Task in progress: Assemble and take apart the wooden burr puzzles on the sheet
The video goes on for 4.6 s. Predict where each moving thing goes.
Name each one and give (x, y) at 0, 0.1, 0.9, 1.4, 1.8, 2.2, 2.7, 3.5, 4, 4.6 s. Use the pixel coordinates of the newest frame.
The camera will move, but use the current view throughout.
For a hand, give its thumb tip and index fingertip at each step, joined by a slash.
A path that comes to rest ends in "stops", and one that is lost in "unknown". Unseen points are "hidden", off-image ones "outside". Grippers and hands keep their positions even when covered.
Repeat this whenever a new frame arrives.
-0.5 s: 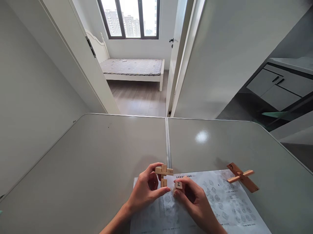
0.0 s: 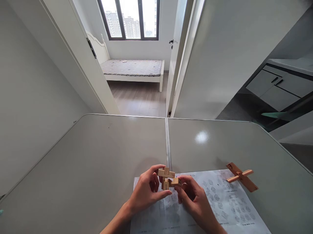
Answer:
light wooden burr puzzle: (166, 175) (166, 176) (167, 179) (167, 180) (167, 180) (167, 180) (166, 181) (168, 182) stops
left hand: (171, 193)/(165, 170) (171, 194)/(166, 170) (172, 197)/(167, 173) (173, 199)/(166, 174) (173, 199)/(167, 174) (172, 199)/(167, 174) (173, 202)/(168, 175) (174, 201)/(168, 175) (174, 203)/(169, 177) (172, 202)/(169, 177)

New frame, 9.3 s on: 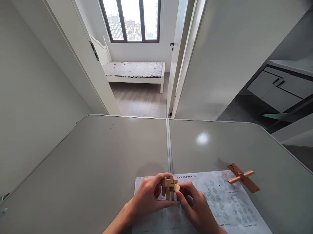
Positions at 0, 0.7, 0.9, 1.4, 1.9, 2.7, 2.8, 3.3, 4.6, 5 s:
light wooden burr puzzle: (169, 186) (169, 187) (167, 184) (161, 175) (163, 177) (169, 185) (169, 185) (169, 185) (164, 194) (167, 189)
notched light wooden piece: (176, 188) (177, 187) (177, 187) (176, 185) (174, 184) (176, 187) (176, 187) (175, 188) (169, 201) (174, 193)
left hand: (173, 204)/(172, 178) (173, 200)/(170, 179) (175, 202)/(168, 178) (170, 191)/(161, 169) (171, 193)/(163, 170) (174, 203)/(171, 178) (174, 203)/(171, 178) (174, 205)/(171, 178) (165, 185)/(166, 190) (170, 194)/(170, 183)
right hand: (177, 193)/(176, 194) (177, 192)/(178, 194) (180, 189)/(180, 191) (183, 186)/(180, 186) (182, 187)/(178, 183) (179, 192)/(176, 187) (180, 192)/(175, 187) (180, 192)/(175, 187) (171, 209)/(168, 202) (176, 199)/(173, 194)

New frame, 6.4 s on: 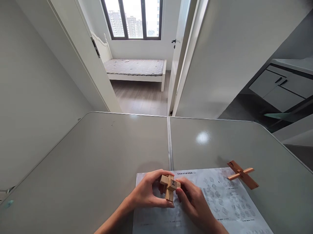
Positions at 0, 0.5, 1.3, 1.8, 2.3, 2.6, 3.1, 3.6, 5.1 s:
light wooden burr puzzle: (170, 186) (171, 189) (181, 171) (196, 162) stops
left hand: (175, 209)/(175, 179) (178, 213)/(176, 178) (171, 188)/(169, 162) (168, 179)/(170, 173) (167, 178)/(170, 173) stops
right hand: (177, 188)/(172, 190) (178, 187)/(181, 201) (187, 174)/(183, 190) (197, 166)/(192, 166) (194, 169)/(190, 172) (189, 170)/(186, 177) stops

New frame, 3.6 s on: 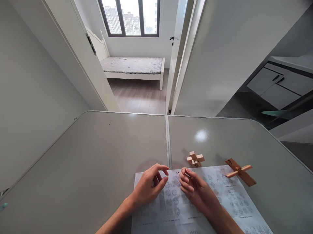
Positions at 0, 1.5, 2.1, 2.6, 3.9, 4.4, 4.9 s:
left hand: (166, 178)/(169, 173) (166, 178)/(170, 174) (166, 179)/(170, 175) (166, 179)/(170, 175) (167, 180)/(170, 178) stops
right hand: (187, 169)/(184, 175) (187, 169)/(185, 175) (187, 169)/(185, 176) (187, 170)/(185, 176) (188, 170)/(185, 176) (189, 170)/(186, 175) (208, 166)/(206, 171)

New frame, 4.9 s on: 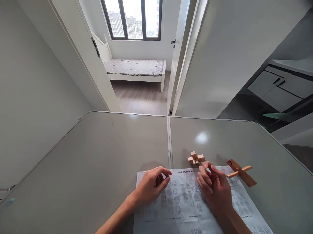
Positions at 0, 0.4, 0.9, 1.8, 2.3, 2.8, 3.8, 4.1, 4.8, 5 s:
orange-brown wooden cross puzzle: (241, 172) (241, 172) (241, 172) (243, 169) (244, 166) (245, 168) (230, 180) (203, 196) (183, 190) (181, 188)
left hand: (168, 179)/(171, 178) (169, 178)/(171, 178) (168, 178)/(171, 178) (167, 177)/(170, 177) (165, 169)/(168, 170) (164, 169)/(168, 172) (160, 188)/(163, 191) (161, 189)/(166, 191) (179, 196)/(172, 198) (175, 187)/(169, 193)
right hand: (209, 165)/(207, 170) (217, 162)/(216, 159) (226, 161)/(220, 159) (249, 163)/(233, 159) (252, 163)/(236, 159) (252, 164)/(240, 161) (205, 171)/(205, 173) (187, 188)/(193, 191) (178, 185)/(183, 189) (180, 184)/(181, 187)

